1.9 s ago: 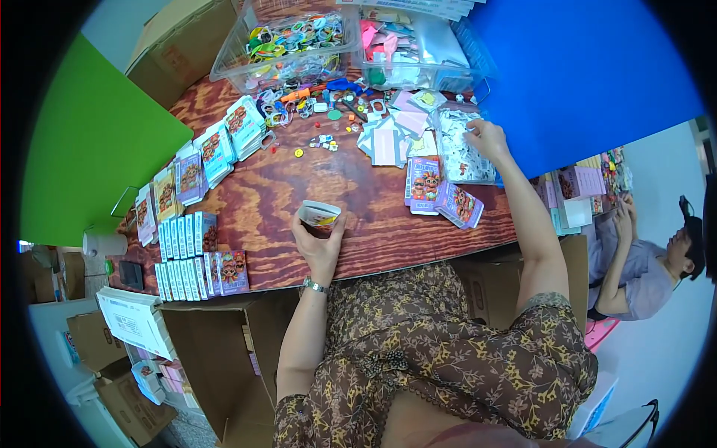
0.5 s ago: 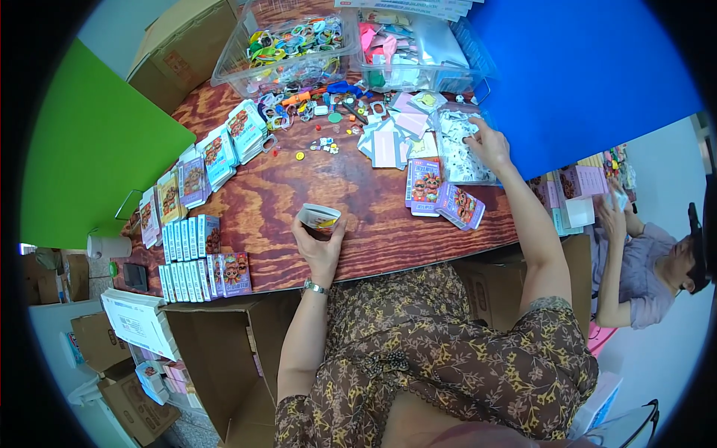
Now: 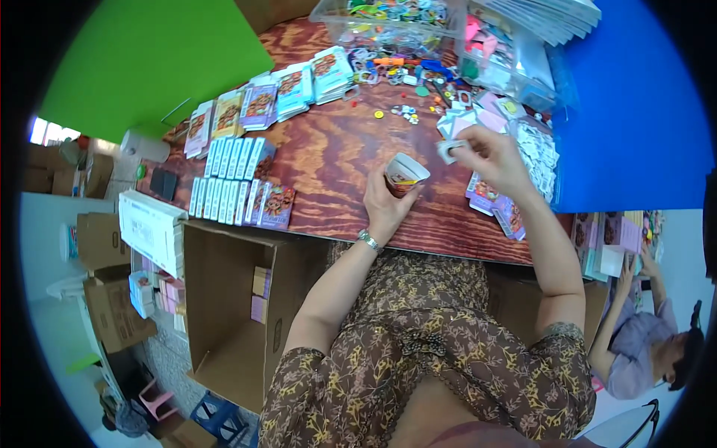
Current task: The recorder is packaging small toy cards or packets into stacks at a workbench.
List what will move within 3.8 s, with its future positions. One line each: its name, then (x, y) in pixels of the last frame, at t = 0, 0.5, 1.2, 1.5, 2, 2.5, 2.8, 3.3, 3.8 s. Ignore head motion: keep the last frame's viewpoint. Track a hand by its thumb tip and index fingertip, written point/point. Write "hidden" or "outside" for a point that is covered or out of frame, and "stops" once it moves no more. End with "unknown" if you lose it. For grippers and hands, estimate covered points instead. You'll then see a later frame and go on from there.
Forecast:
purple toy card box: (404, 175) (398, 177) (405, 184) (403, 190) (402, 190) (395, 191) (394, 193) (404, 193) (397, 191)
small white sticker packet: (450, 150) (405, 169) hidden hidden hidden hidden hidden hidden hidden
left hand: (417, 188)/(389, 164) (415, 188)/(376, 159) (393, 198)/(390, 181) (393, 201)/(396, 191) (397, 201)/(391, 189) (396, 200)/(387, 179) (398, 200)/(393, 179) (399, 203)/(398, 190) (398, 200)/(395, 187)
right hand: (460, 150)/(459, 141) (415, 182)/(410, 167) (422, 192)/(415, 183) (425, 189)/(418, 179) (418, 193)/(413, 184) (413, 192)/(405, 184) (413, 199)/(406, 192) (427, 198)/(420, 188) (419, 198)/(412, 189)

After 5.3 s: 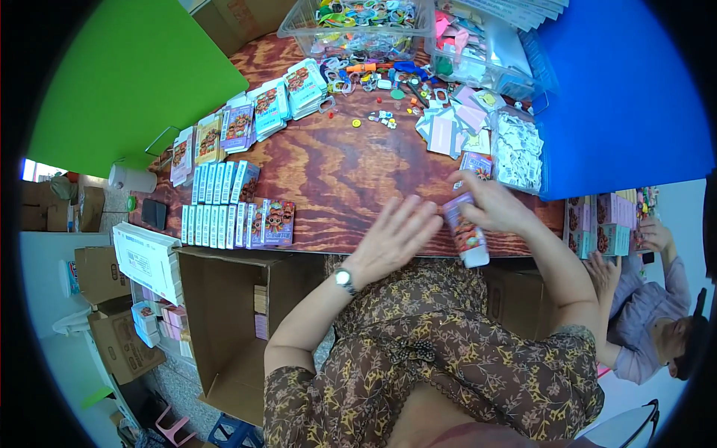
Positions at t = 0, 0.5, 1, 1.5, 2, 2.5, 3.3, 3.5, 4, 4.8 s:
purple toy card box: (466, 231) (425, 213) (395, 190) (383, 185) (375, 181) (360, 176) stops
pink card with grey stripe: (443, 136) (443, 136) (442, 141) (392, 178) (376, 180) (364, 182) stops
black pen: (417, 94) (417, 94) (417, 94) (417, 94) (417, 94) (417, 94) (454, 111) (452, 122) (454, 122) (425, 91)
left hand: (410, 239)/(431, 215) (413, 228)/(419, 184) (410, 203)/(378, 171) (407, 195)/(372, 172) (393, 192)/(368, 170) (381, 188)/(348, 168) (385, 198)/(351, 172) stops
right hand: (466, 208)/(454, 184) (409, 158)/(405, 142) (448, 135)/(446, 118) (420, 172)/(410, 163) (393, 192)/(387, 183) (409, 135)/(402, 125) (443, 115)/(448, 116) (443, 126)/(448, 124) (445, 127)/(450, 124) (423, 100)/(429, 97)

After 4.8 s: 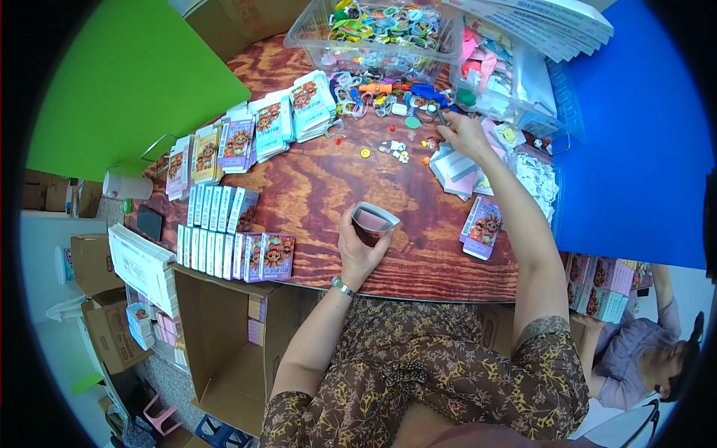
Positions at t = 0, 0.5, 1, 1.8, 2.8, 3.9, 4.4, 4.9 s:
black pen: (443, 119) (445, 124) (442, 127) (438, 124) hidden hidden (419, 76) (480, 54)
red-orange pen: (398, 87) (398, 87) (398, 87) (398, 87) (398, 87) hidden (407, 73) (470, 44)
right hand: (439, 129)/(445, 125) (445, 127)/(437, 123) (441, 130)/(437, 126) (434, 115)/(432, 121) (429, 107)/(425, 100) (396, 96)/(399, 94) (413, 87)/(409, 90) (467, 39)/(459, 39)

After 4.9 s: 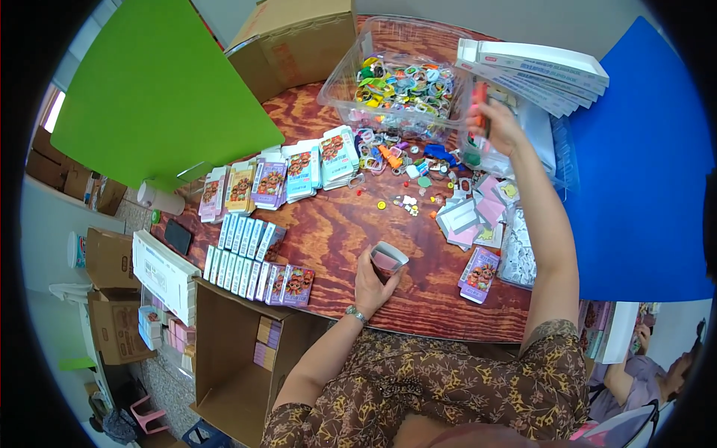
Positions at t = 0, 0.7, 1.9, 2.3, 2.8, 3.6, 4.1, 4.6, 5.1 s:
purple toy card box: (387, 262) (389, 259) (395, 254) (391, 259) (395, 259) (396, 260) (401, 260) (390, 262) (388, 263)
pink card with grey stripe: (385, 260) (387, 258) (393, 253) (393, 253) (393, 254) (395, 256) (400, 256) (392, 258) (389, 259)
orange plastic toy: (390, 157) (390, 157) (396, 192) (382, 261) (397, 264) (398, 267) (400, 267) (394, 266) (392, 267)
small white charm: hidden hidden hidden (397, 186) (397, 186) (421, 172) (397, 242) (391, 253) (387, 261)
right hand: (476, 105)/(470, 103) (452, 127)/(451, 116) (398, 192)/(397, 172) (399, 263)/(394, 254) (404, 279)/(394, 261) (429, 177)/(428, 171) (400, 239)/(399, 229) (513, 237)/(513, 230) (530, 209)/(533, 202)

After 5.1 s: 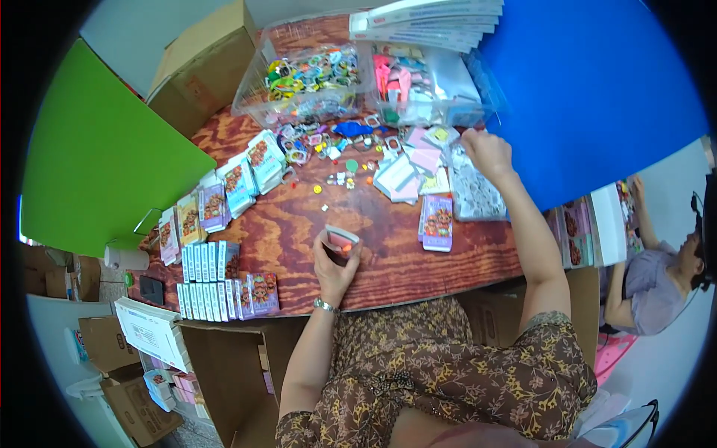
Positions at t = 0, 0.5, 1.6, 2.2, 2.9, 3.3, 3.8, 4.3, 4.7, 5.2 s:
purple toy card box: (339, 244) (341, 255) (347, 266) (351, 271) (349, 266) (338, 254) (340, 248) (338, 245) (339, 243) hidden
orange plastic toy: (344, 248) (347, 258) (350, 267) (354, 272) (353, 268) (344, 256) (345, 251) (343, 248) hidden hidden
bunch of yellow stickers: hidden (400, 57) (400, 57) (389, 52) (401, 47) (470, 102) (469, 167) (466, 167) (466, 167) (457, 175)
clear tray of white packets: (479, 185) (479, 185) (479, 185) (479, 185) (479, 185) (479, 185) (479, 185) (479, 185) (479, 185) (465, 197)
left hand: (358, 249)/(325, 231) (356, 260)/(325, 239) (361, 271)/(328, 246) (366, 276)/(332, 250) (363, 270)/(331, 247) (357, 257)/(324, 238) (358, 255)/(325, 233) (358, 252)/(323, 230) (358, 249)/(326, 228) unknown
right hand: (463, 143)/(464, 136) (426, 69)/(424, 62) (400, 56)/(404, 56) (383, 54)/(388, 43) (398, 45)/(394, 37) (469, 101)/(464, 88) (479, 164)/(486, 151) (478, 194)/(476, 157) (479, 201)/(462, 172) (459, 211)/(452, 185)

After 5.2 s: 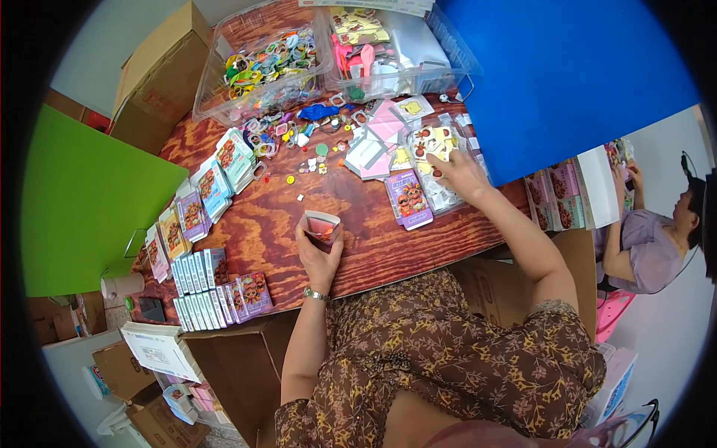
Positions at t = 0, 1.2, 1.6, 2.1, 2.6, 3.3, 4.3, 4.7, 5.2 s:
purple toy card box: hidden (322, 227) (322, 224) (341, 222) (337, 225) (334, 227) (341, 235) (341, 240) (334, 243)
pink card with grey stripe: hidden (322, 224) (322, 222) (340, 219) hidden hidden hidden hidden hidden
small sticker with red picture: hidden (439, 179) (450, 156) (337, 211) (326, 218) (322, 215) hidden hidden hidden
right hand: (440, 181)/(429, 156) (437, 178)/(435, 167) (446, 157)/(446, 157) (349, 207)/(344, 200) (338, 221)/(330, 213) (341, 225)/(335, 220) (357, 233)/(346, 229) (347, 233)/(338, 229) (347, 240)/(341, 235)

